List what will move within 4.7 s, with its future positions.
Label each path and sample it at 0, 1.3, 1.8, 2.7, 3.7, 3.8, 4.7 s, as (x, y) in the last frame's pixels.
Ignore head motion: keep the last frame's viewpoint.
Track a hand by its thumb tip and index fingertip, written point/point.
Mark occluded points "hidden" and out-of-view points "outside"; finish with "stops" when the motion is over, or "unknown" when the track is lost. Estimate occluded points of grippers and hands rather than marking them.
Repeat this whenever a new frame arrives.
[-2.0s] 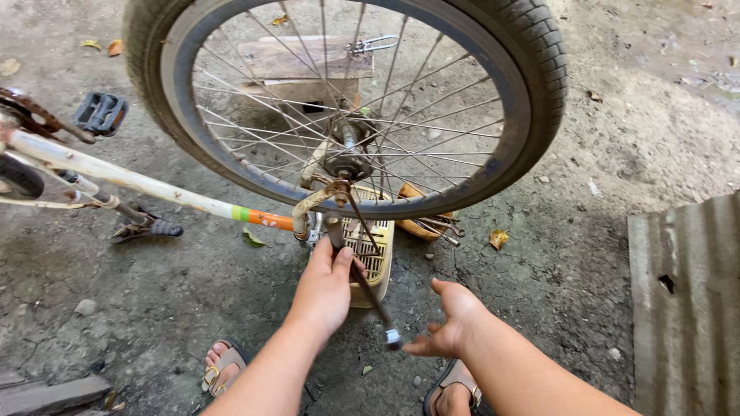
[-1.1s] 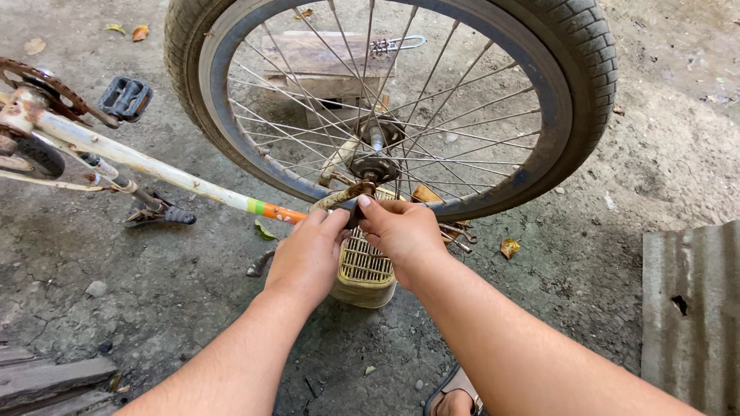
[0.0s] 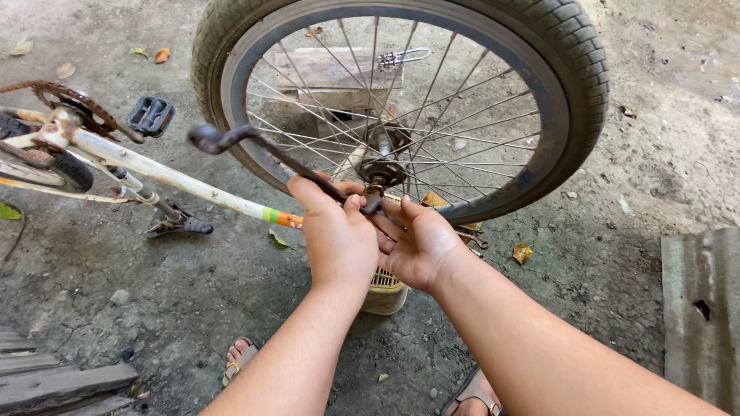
dark metal offset wrench: (289, 163) (422, 247) (407, 243) (347, 243) (305, 239) (301, 235) (285, 213)
left hand: (352, 197)/(329, 174) (382, 216)/(395, 221) (393, 224)/(398, 223) (358, 249)/(348, 251) (325, 228)/(334, 224) (323, 224)/(330, 223) (323, 205)/(327, 204)
right hand: (407, 198)/(375, 201) (469, 264)/(467, 263) (450, 240)/(454, 243) (359, 222)/(361, 239) (369, 223)/(357, 224) (371, 221)/(363, 219) (380, 202)/(375, 205)

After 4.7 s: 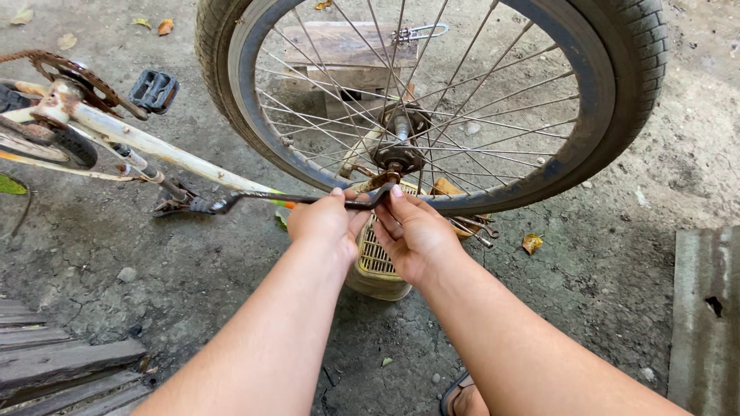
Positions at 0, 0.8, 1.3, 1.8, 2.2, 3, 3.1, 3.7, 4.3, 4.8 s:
dark metal offset wrench: (296, 199) (345, 134) (476, 203) (432, 234) (458, 272) (319, 236) (302, 228) (297, 206) (287, 167) (367, 164)
left hand: (336, 191)/(340, 191) (393, 177)/(367, 167) (397, 197)/(401, 163) (392, 197)/(397, 201) (423, 254)/(438, 258) (366, 228)/(369, 223) (360, 229)/(365, 224) (326, 192)/(328, 192) (339, 175)/(320, 174) (386, 174)/(372, 166)
right hand: (396, 190)/(390, 193) (394, 178)/(421, 109) (552, 172)/(544, 174) (494, 249)/(484, 244) (525, 266)/(506, 268) (384, 195)/(379, 205) (385, 195)/(379, 204) (390, 189)/(380, 200) (389, 192)/(375, 197) (386, 182)/(358, 195)

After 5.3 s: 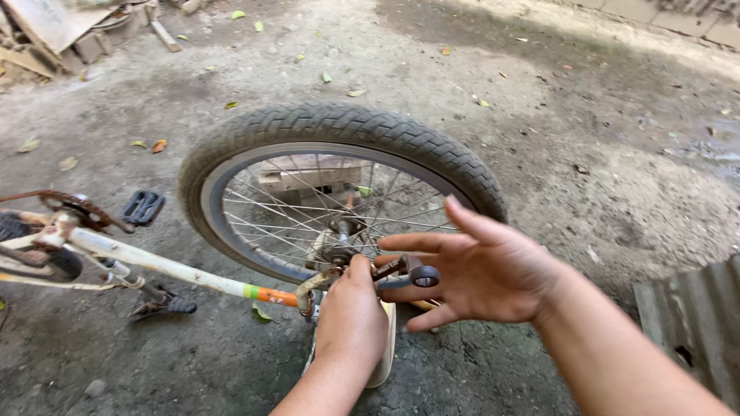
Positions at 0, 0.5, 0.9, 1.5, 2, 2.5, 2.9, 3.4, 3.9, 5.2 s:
dark metal offset wrench: (387, 270) (405, 289) (392, 310) (335, 287) (288, 332) (299, 329) (311, 339) (280, 317) (280, 293) (374, 299)
left hand: (363, 293)/(366, 275) (341, 297)/(311, 278) (338, 287)/(349, 287) (337, 292)/(330, 288) (282, 348)/(281, 338) (304, 337)/(303, 324) (299, 322)/(284, 333) (292, 309)/(299, 302) (292, 292)/(290, 285) (352, 296)/(352, 280)
right hand: (449, 195)/(377, 241) (474, 304)/(455, 284) (435, 337)/(420, 317) (361, 282)/(353, 282) (345, 275)/(349, 289) (316, 305)/(310, 318) (349, 297)/(343, 298) (344, 296)/(335, 293) (349, 284)/(342, 281) (342, 277)/(328, 290)

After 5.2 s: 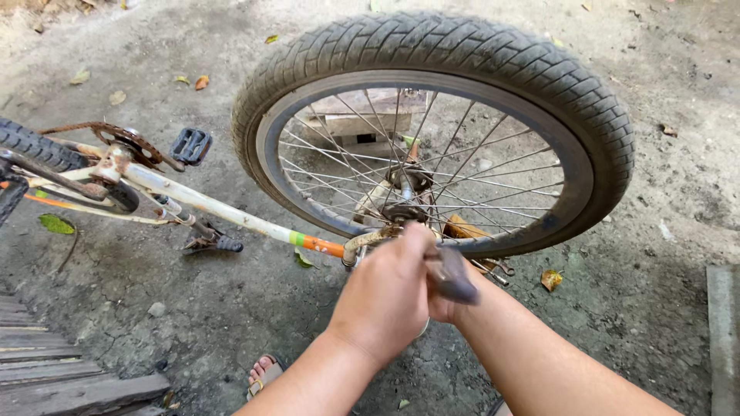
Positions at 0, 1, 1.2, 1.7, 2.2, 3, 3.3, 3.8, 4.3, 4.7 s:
dark metal offset wrench: (439, 266) (317, 263) (324, 274) (349, 211) (316, 255) (325, 256) (312, 262) (318, 264) (311, 231) (321, 226)
left hand: (421, 264)/(423, 246) (320, 251)/(329, 252) (324, 259)/(336, 256) (382, 222)/(364, 210) (343, 247)/(337, 244) (329, 245)/(331, 242) (314, 250)/(319, 245) (321, 254)/(315, 253) (337, 228)/(323, 224) (345, 216)/(338, 223)
right hand: (399, 238)/(383, 249) (409, 236)/(401, 243) (408, 235)/(403, 243) (413, 237)/(403, 241) (410, 236)/(395, 247) (415, 231)/(402, 240) (416, 237)/(402, 240) (415, 238)/(406, 244) (413, 240)/(399, 242) (413, 241)/(399, 244)

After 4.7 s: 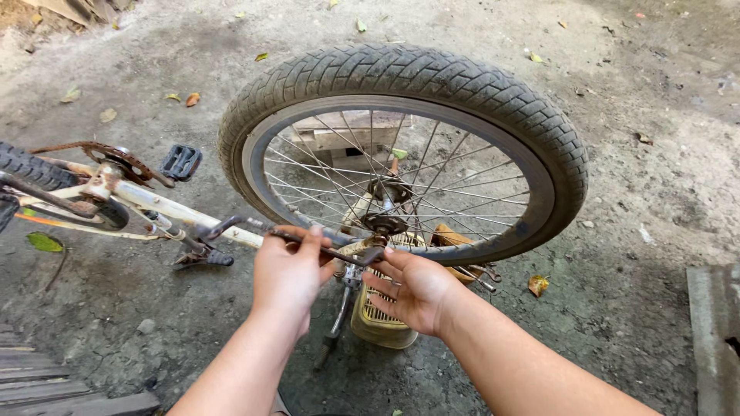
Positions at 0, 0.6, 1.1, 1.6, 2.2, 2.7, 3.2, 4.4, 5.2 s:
dark metal offset wrench: (296, 240) (285, 245) (296, 231) (395, 227) (432, 231) (440, 268) (434, 274) (365, 267) (288, 223)
left hand: (318, 230)/(312, 237) (307, 240)/(307, 245) (322, 233)/(317, 235) (393, 243)/(391, 226) (406, 256)/(398, 254) (358, 268)/(356, 265) (361, 291)/(360, 294) (352, 259)/(359, 256) (367, 257)/(346, 250)
right hand: (388, 250)/(374, 254) (387, 253)/(368, 252) (394, 253)/(377, 252) (423, 202)/(386, 219) (458, 234)/(456, 218) (524, 261)/(506, 257) (501, 287)/(490, 282) (465, 362)/(465, 333) (370, 255)/(376, 207)

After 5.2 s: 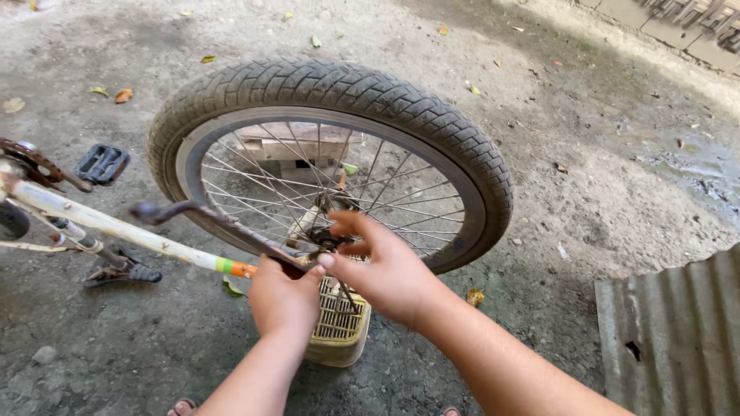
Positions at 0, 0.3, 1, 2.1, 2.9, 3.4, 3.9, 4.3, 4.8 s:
dark metal offset wrench: (237, 230) (312, 237) (373, 257) (313, 277) (309, 300) (231, 294) (236, 264) (213, 244) (219, 314)
left hand: (319, 267)/(298, 259) (327, 270)/(318, 253) (331, 284)/(328, 288) (325, 286)/(310, 282) (317, 313)/(307, 310) (316, 292)/(305, 286) (316, 303)/(307, 284) (299, 298)/(293, 300) (301, 310)/(295, 323)
right hand: (322, 264)/(331, 216) (273, 229)/(293, 134) (397, 240)/(383, 239) (484, 176)/(513, 161) (383, 121)/(386, 74) (373, 109)/(373, 63) (373, 109)/(373, 62) (363, 108)/(363, 61) (362, 104)/(362, 58)

